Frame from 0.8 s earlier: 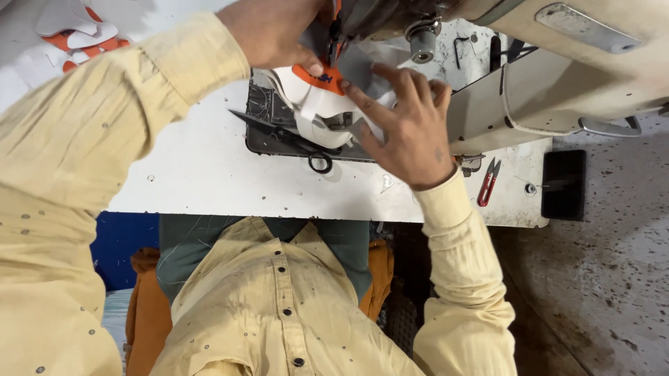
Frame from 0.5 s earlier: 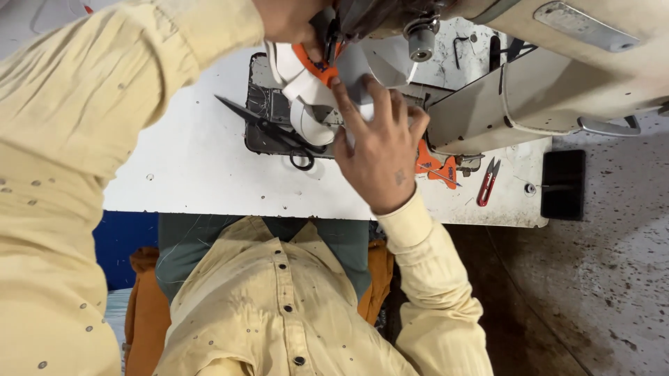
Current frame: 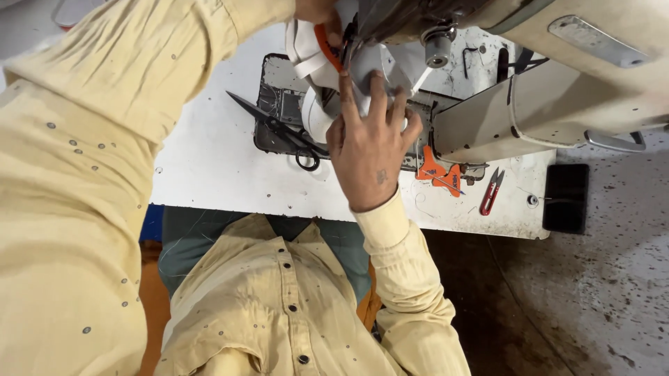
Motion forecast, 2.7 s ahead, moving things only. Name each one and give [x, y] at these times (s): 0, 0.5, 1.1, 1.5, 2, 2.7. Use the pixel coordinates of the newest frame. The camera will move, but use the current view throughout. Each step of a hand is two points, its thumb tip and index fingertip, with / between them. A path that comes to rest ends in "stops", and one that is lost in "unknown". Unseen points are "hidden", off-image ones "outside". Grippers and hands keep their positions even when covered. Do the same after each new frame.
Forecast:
white, grey and orange shoe upper: [332, 68] [329, 65] [321, 67] [321, 66] [303, 77] [299, 75]
black scissors: [280, 128] [280, 128] [280, 128] [280, 128] [342, 172] hidden
left hand: [317, 50]/[319, 17] [319, 49]/[311, 16] [316, 46]/[311, 18] [316, 41]/[309, 22] [320, 96]/[298, 62] [336, 83]/[302, 70]
right hand: [344, 121]/[349, 79] [384, 97]/[360, 65] [385, 96]/[359, 61] [387, 96]/[359, 62] [392, 66]/[389, 59] [371, 44]/[375, 37]

